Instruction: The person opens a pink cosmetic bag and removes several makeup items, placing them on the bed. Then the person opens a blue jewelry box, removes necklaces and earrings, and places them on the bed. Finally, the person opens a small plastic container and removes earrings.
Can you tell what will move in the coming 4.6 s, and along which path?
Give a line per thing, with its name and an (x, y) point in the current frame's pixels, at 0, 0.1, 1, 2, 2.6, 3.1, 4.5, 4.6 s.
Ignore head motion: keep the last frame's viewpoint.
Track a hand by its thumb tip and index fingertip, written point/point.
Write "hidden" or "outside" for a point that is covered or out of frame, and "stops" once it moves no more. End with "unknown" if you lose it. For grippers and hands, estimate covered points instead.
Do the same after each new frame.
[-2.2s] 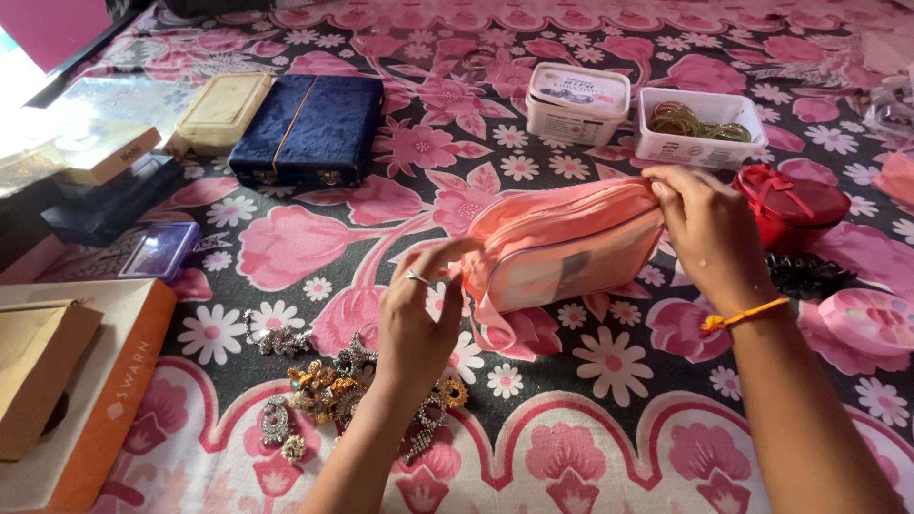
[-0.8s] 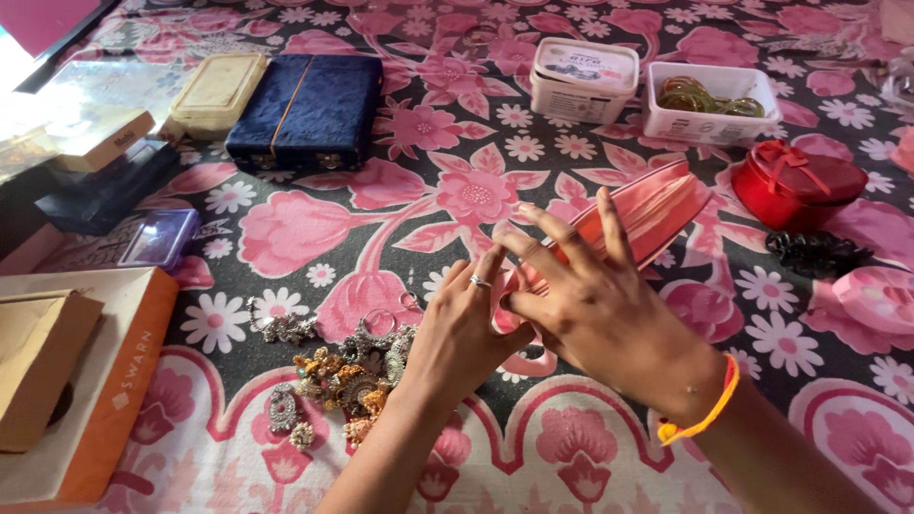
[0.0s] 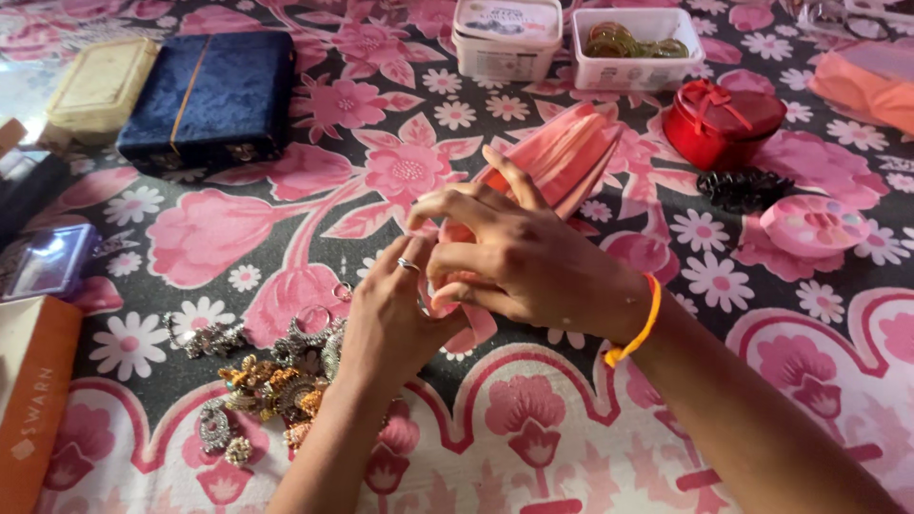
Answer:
pink zippered cosmetic bag: (531, 193) (536, 191) (535, 181) (508, 205) (515, 197) (504, 211) (539, 259) (532, 261)
left hand: (467, 309)/(443, 229) (473, 308)/(442, 230) (462, 302)/(435, 231) (454, 302)/(428, 262) (455, 303)/(432, 254) (448, 309)/(425, 245) (414, 366)/(502, 295) (403, 346)/(485, 279)
right hand: (450, 305)/(439, 271) (448, 317)/(436, 265) (456, 239)/(459, 233) (541, 125)/(534, 143) (632, 97)/(626, 111) (607, 168)/(607, 178) (582, 257)/(612, 193) (582, 259)/(611, 187)

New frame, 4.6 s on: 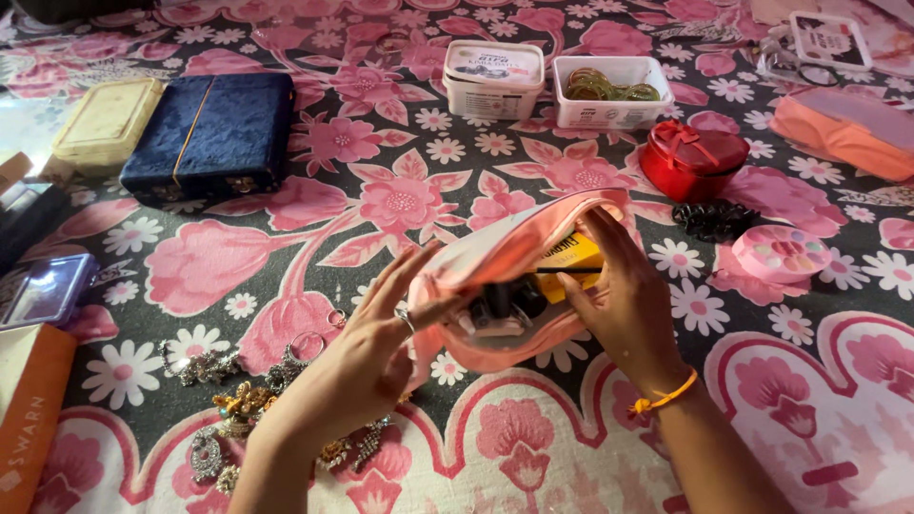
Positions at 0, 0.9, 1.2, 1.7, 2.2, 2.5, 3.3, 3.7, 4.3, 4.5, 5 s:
pink zippered cosmetic bag: (517, 278) (510, 274) (508, 271) (505, 270) (487, 269) (494, 267) (530, 278) (535, 281) (527, 281) (519, 281) (532, 282)
thin black makeup brush with orange tip: (568, 270) (813, 199) outside (912, 224) (846, 256) (821, 263) stops
black mascara tube: hidden hidden hidden hidden hidden hidden hidden (488, 282) (502, 282) (526, 286) (819, 287)
left hand: (395, 361)/(473, 295) (448, 322)/(416, 243) (446, 319)/(418, 242) (440, 317)/(419, 241) (429, 320)/(401, 246) (433, 320)/(414, 241) (482, 346)/(443, 242) (495, 363)/(460, 252) (496, 363)/(455, 258) (483, 357)/(446, 254) (483, 352)/(446, 250)
right hand: (564, 277)/(588, 211) (812, 201)/(816, 182) (876, 207)/(862, 220) (884, 218)/(868, 233) (848, 296)/(816, 238) (878, 239)/(858, 238) (510, 322)/(495, 299) (522, 326)/(507, 298) (489, 331)/(477, 298) (591, 274)/(582, 264) (874, 247)/(867, 254)

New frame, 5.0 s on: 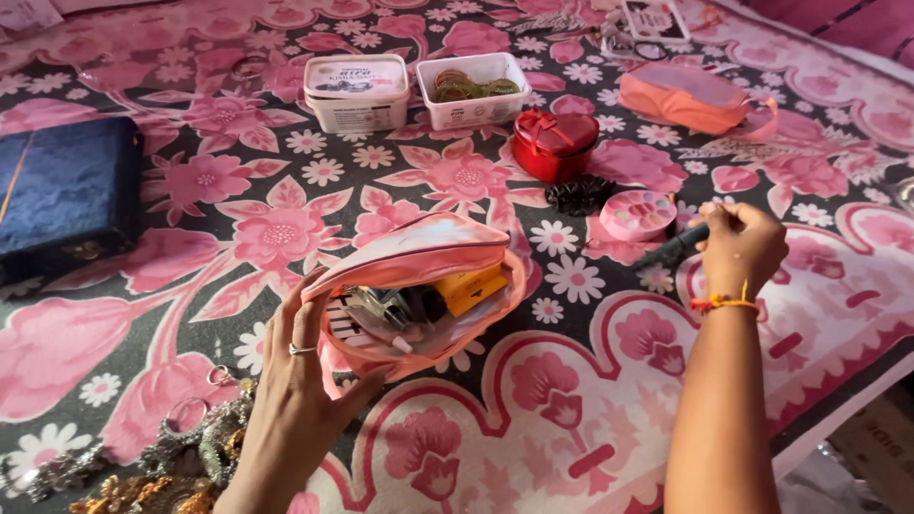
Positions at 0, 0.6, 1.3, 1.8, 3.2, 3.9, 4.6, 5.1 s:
thin black makeup brush with orange tip: (674, 224) (674, 224) (674, 224) (674, 224) (674, 224) (702, 230) (693, 240) (693, 240)
black mascara tube: (677, 244) (668, 244) (656, 244) stops
beige foundation tube with black cap: hidden hidden hidden (416, 292) (690, 269) (694, 272) (700, 277) (700, 277)
left hand: (386, 373)/(324, 278) (387, 372)/(325, 277) (397, 370)/(332, 275) (389, 369)/(324, 270) (384, 370)/(327, 275) (382, 370)/(327, 277) (385, 372)/(330, 277) (405, 368)/(335, 274)
right hand: (711, 203)/(708, 210) (623, 193)/(621, 199) (415, 339)/(401, 292) (462, 325)/(430, 295) (687, 244)/(698, 239) (693, 236)/(716, 241) (556, 235)/(551, 221) (460, 316)/(424, 293)

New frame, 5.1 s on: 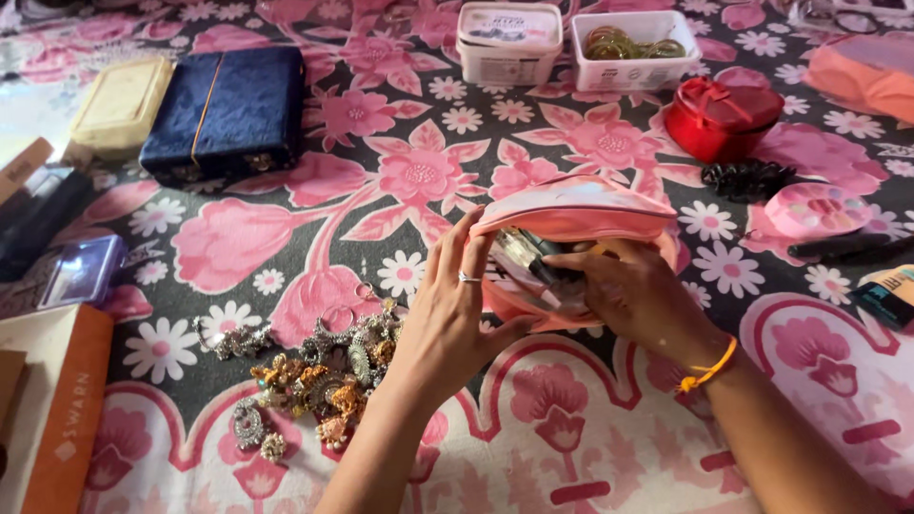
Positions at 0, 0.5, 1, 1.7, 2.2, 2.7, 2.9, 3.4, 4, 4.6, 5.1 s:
long dark cosmetic tube: (550, 251) (581, 249) (694, 223) (858, 268) (846, 262) (845, 264) (851, 263) (871, 260) stops
beige makeup sponge: hidden hidden hidden hidden hidden hidden hidden hidden hidden (693, 191) (715, 187)
left hand: (535, 324)/(487, 221) (531, 323)/(484, 221) (519, 323)/(478, 219) (504, 322)/(475, 224) (509, 322)/(477, 225) (514, 323)/(477, 225) (523, 324)/(486, 220) (535, 326)/(488, 217) (533, 337)/(504, 228) (526, 334)/(493, 227) (525, 330)/(488, 221)
right hand: (589, 286)/(557, 256) (603, 260)/(596, 234) (769, 182)/(741, 180) outside outside outside (883, 190)/(865, 184) (583, 273)/(572, 252) (556, 288)/(545, 247) (731, 204)/(732, 153) (745, 191)/(714, 159)

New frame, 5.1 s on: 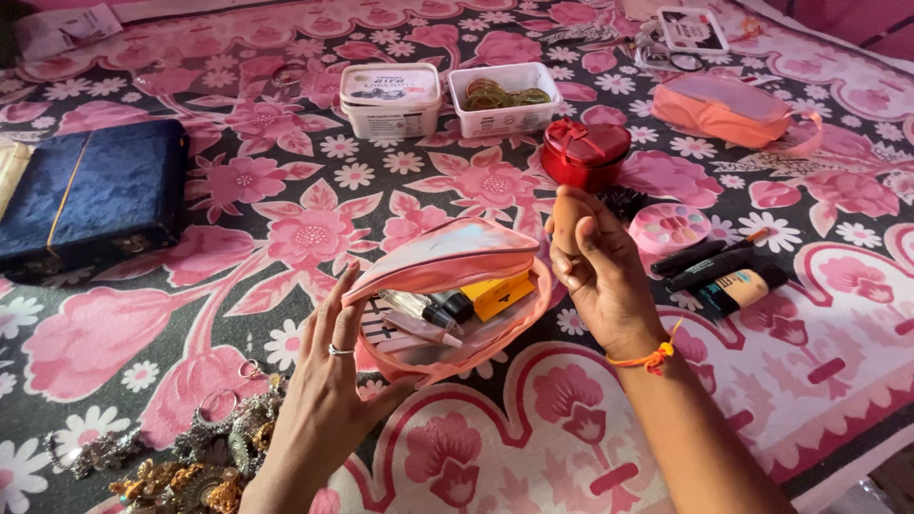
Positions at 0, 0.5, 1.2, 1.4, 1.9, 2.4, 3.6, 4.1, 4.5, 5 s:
beige makeup sponge: (570, 223) (555, 232) (542, 236) (539, 223) (527, 237) (540, 225) (778, 246) (773, 252) stops
left hand: (417, 383)/(360, 282) (416, 382)/(367, 280) (416, 380)/(366, 279) (416, 380)/(365, 274) (410, 381)/(367, 275) (405, 378)/(358, 275) (397, 380)/(358, 281) (419, 379)/(372, 282) (428, 383)/(381, 282) (428, 384)/(380, 283)
right hand: (592, 226)/(567, 198) (588, 219)/(537, 211) (539, 266)/(531, 203) (558, 252)/(538, 195) (537, 255)/(522, 211) (537, 243)/(533, 194) (749, 249)/(794, 238) (574, 244)/(580, 230) (475, 325)/(450, 295) (473, 310)/(482, 275)

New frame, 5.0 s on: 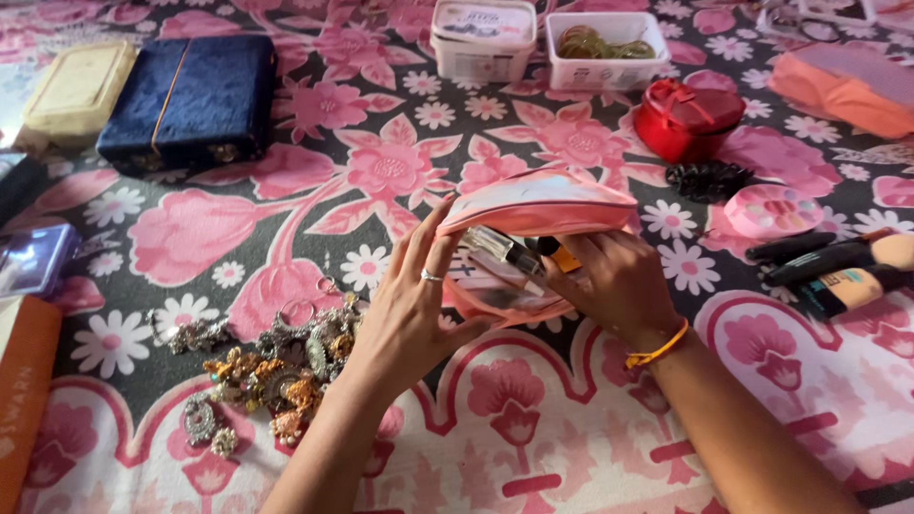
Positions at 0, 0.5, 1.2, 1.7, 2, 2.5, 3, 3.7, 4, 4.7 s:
powder brush with teal handle: hidden (695, 243) (838, 237) (838, 237) (838, 237) (838, 237) (838, 237) hidden hidden hidden
small clear bottle with black cap: (503, 248) (503, 248) (503, 248) (503, 248) (508, 248) (513, 251) (698, 222) (787, 232) (763, 219) (771, 244)
right hand: (544, 263)/(560, 228) (763, 181)/(746, 188) outside (789, 181)/(786, 179) (550, 273)/(540, 254) (552, 270)/(554, 247) (740, 185)/(736, 173) (826, 189)/(822, 185) (817, 187)/(807, 183) (860, 182)/(857, 178)

